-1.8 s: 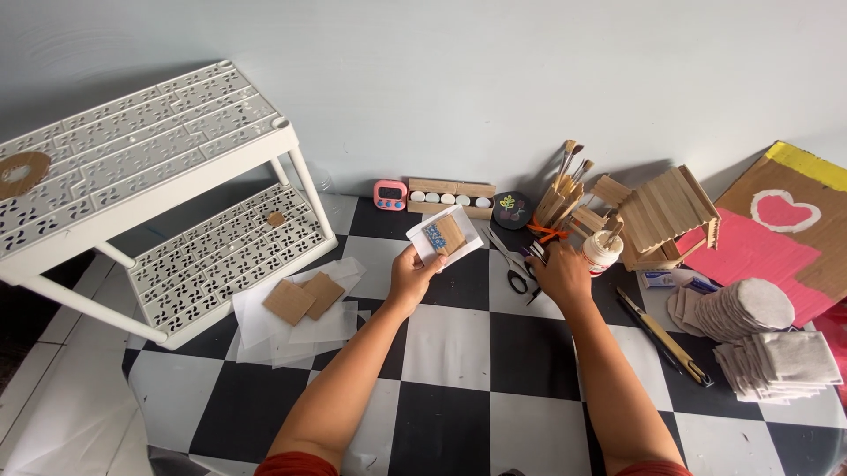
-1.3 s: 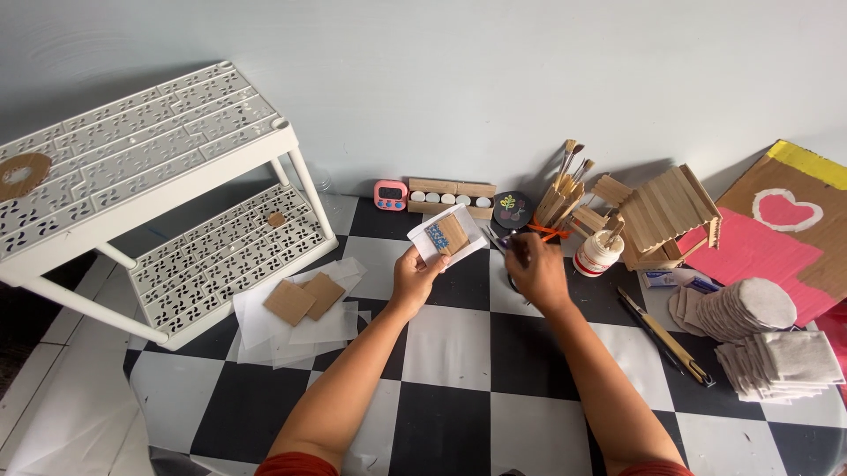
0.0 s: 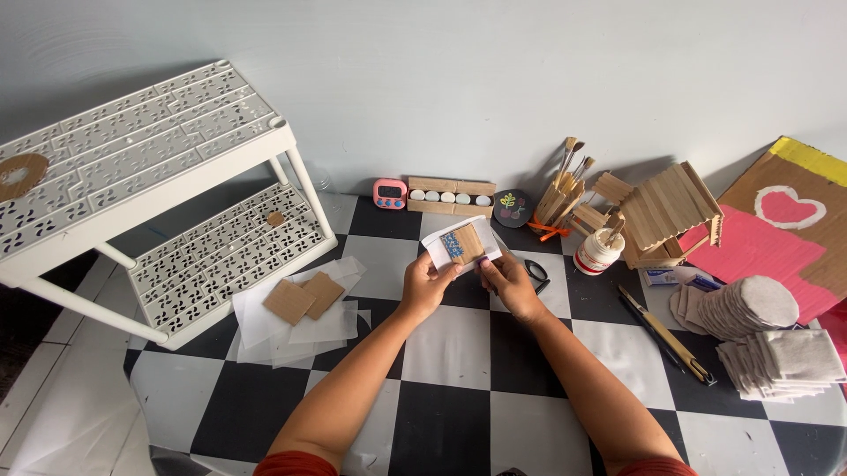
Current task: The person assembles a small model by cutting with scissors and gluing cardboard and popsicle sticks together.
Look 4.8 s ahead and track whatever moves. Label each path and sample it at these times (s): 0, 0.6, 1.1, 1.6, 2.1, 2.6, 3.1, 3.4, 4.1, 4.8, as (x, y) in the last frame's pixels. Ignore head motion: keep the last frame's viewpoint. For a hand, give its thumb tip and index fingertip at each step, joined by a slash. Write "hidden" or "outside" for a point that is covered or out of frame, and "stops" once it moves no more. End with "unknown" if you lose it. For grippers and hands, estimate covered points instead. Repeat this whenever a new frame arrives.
small purple stapler: (486, 267) (486, 268) (486, 266) hidden hidden hidden (504, 264) stops
right hand: (485, 258)/(480, 266) (483, 259)/(479, 264) (482, 257)/(476, 263) (475, 266)/(472, 271) (475, 267)/(472, 272) (475, 269)/(471, 272) (482, 262)/(481, 260) (480, 263)/(480, 262) (475, 268)/(480, 267) (473, 273)/(479, 262)

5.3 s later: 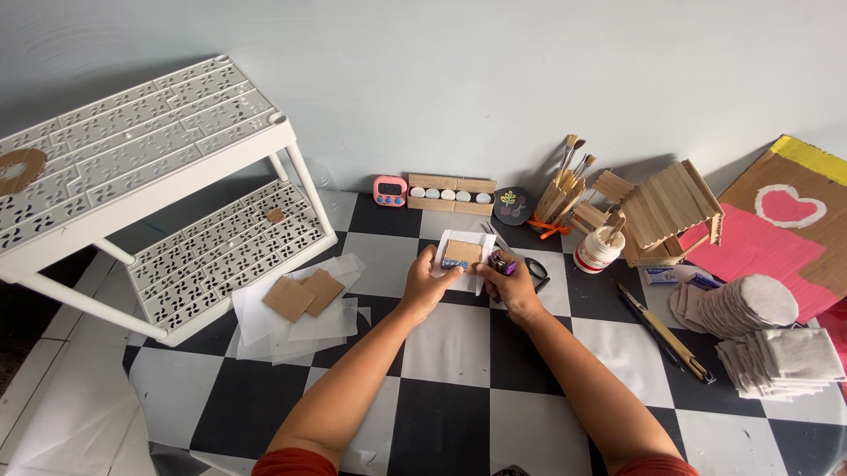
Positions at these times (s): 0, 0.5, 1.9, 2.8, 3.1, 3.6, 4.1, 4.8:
white fabric pouch with cardboard square: (462, 255) (461, 258) (461, 262) (462, 260) (473, 254) (473, 264) (454, 239) (470, 244)
left hand: (465, 271)/(452, 263) (473, 279)/(459, 257) (470, 284)/(456, 256) (470, 286)/(457, 252) (443, 251)/(451, 244) (457, 268)/(454, 258) (453, 255)/(447, 250) (472, 268)/(467, 269)
right hand: (475, 266)/(485, 268) (474, 264)/(484, 268) (476, 282)/(476, 282) (477, 269)/(480, 256) (489, 259)/(493, 246) (486, 267)/(491, 248) (478, 268)/(480, 257) (488, 254)/(491, 264)

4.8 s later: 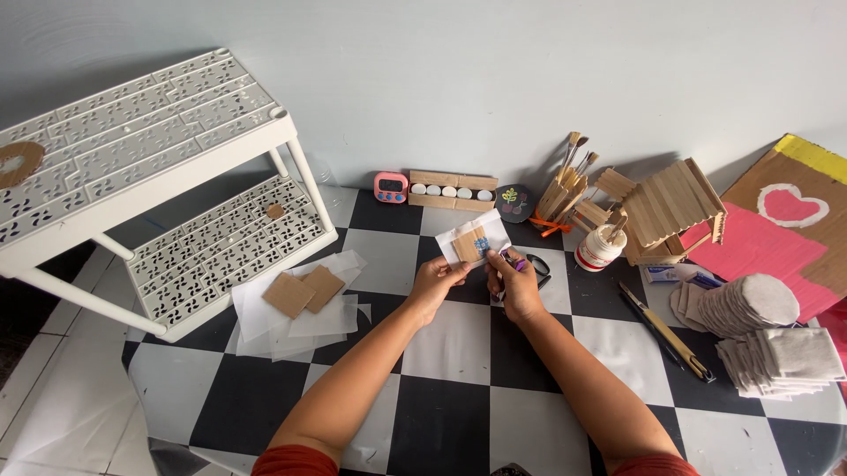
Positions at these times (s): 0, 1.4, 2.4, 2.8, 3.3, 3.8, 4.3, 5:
white fabric pouch with cardboard square: (472, 242) (470, 241) (475, 236) (477, 238) (475, 236) (461, 228) (463, 244) (465, 247)
small purple stapler: (513, 262) (484, 263) hidden hidden hidden hidden (536, 275) (536, 275)
black-handled scissors: (527, 260) (527, 260) (527, 260) (527, 260) (527, 260) (518, 243) stops
left hand: (474, 266)/(469, 267) (467, 265)/(463, 267) (471, 267)/(464, 273) (473, 269)/(465, 275) (471, 267)/(464, 272) (460, 256)/(457, 261) (460, 254)/(459, 257) (444, 247)/(443, 246)
right hand: (490, 251)/(493, 262) (481, 255)/(477, 265) (474, 261)/(472, 264) (473, 259)/(469, 271) (473, 260)/(470, 269) (480, 272)/(493, 243) (479, 256)/(480, 255) (486, 255)/(487, 247)

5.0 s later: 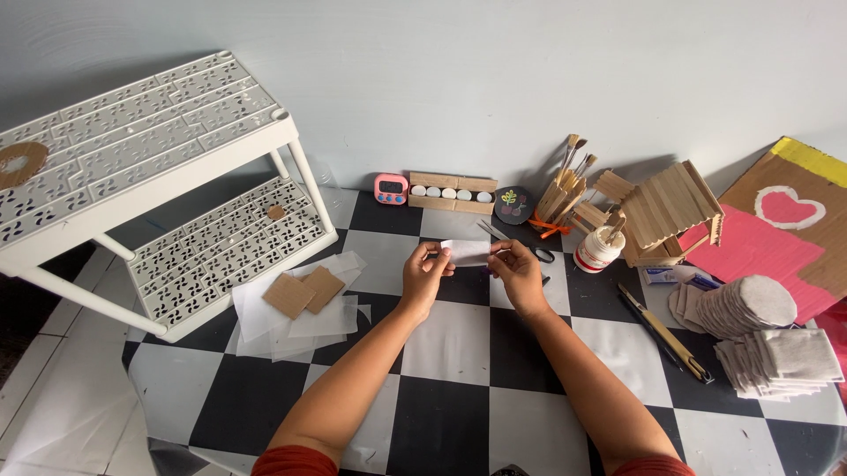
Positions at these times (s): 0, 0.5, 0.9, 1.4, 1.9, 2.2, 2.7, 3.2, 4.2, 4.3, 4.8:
left hand: (447, 251)/(445, 250) (453, 255)/(450, 252) (444, 265)/(446, 265) (442, 271)/(445, 269) (444, 269)/(450, 269) (447, 271)/(453, 271) (446, 272)/(451, 269) (444, 271)/(439, 255) (455, 269)/(454, 251) (457, 271)/(456, 255) (456, 265)/(456, 258)
right hand: (489, 259)/(490, 252) (488, 256)/(489, 255) (481, 270)/(482, 269) (475, 275)/(479, 276) (476, 272)/(481, 274) (477, 272)/(480, 275) (477, 274)/(477, 267) (478, 274)/(488, 262) (469, 271)/(465, 261) (464, 275)/(462, 262) (463, 280)/(461, 266)

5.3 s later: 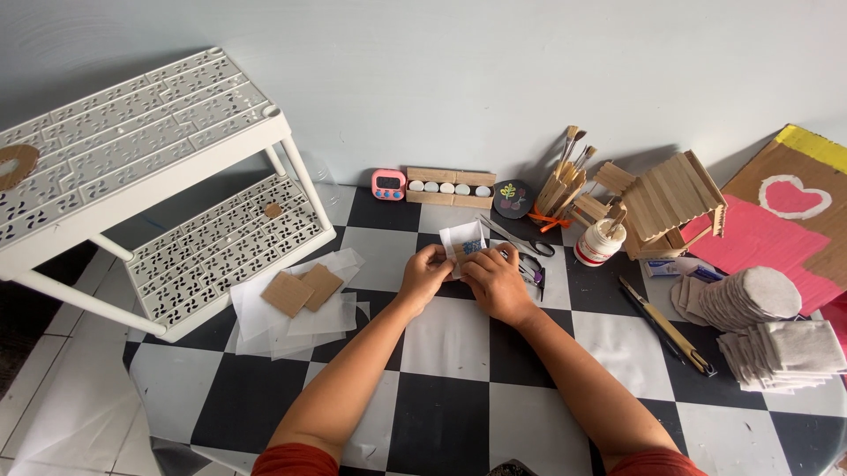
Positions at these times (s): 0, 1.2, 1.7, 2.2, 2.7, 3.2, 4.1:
left hand: (455, 263)/(453, 258) (457, 269)/(454, 266) (469, 282)/(463, 271) (447, 257)/(444, 252) stops
right hand: (460, 273)/(463, 273) (458, 278)/(467, 279) (465, 277)/(478, 272) (489, 251)/(491, 241) (491, 256)/(492, 252) (489, 256)/(485, 245) (483, 259)/(483, 258)

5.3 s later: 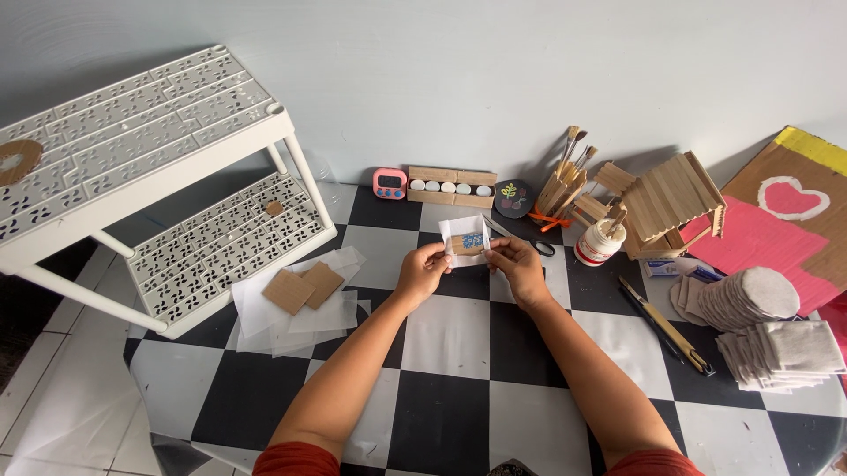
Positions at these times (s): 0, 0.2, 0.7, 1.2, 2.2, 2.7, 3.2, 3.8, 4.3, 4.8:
white fabric pouch with cardboard square: (466, 242) (467, 242) (467, 241) (459, 238) (458, 233) (464, 238) (466, 237) (472, 238) (472, 239) (447, 231)
left hand: (449, 258)/(446, 247) (447, 260)/(436, 225) (450, 261)/(468, 262) (448, 259)/(460, 254) (452, 254)/(462, 245) (457, 260)/(468, 251) (457, 259)/(446, 243) (467, 259)/(461, 256) (467, 260)/(461, 252) (447, 247)/(438, 239)
right hand: (486, 253)/(488, 245) (488, 253)/(495, 242) (485, 255)/(491, 251) (496, 243)/(494, 243) (482, 251)/(483, 238) (488, 252)/(481, 245) (487, 251)/(481, 244) (469, 264)/(472, 272) (473, 267)/(475, 280) (479, 271)/(487, 245)

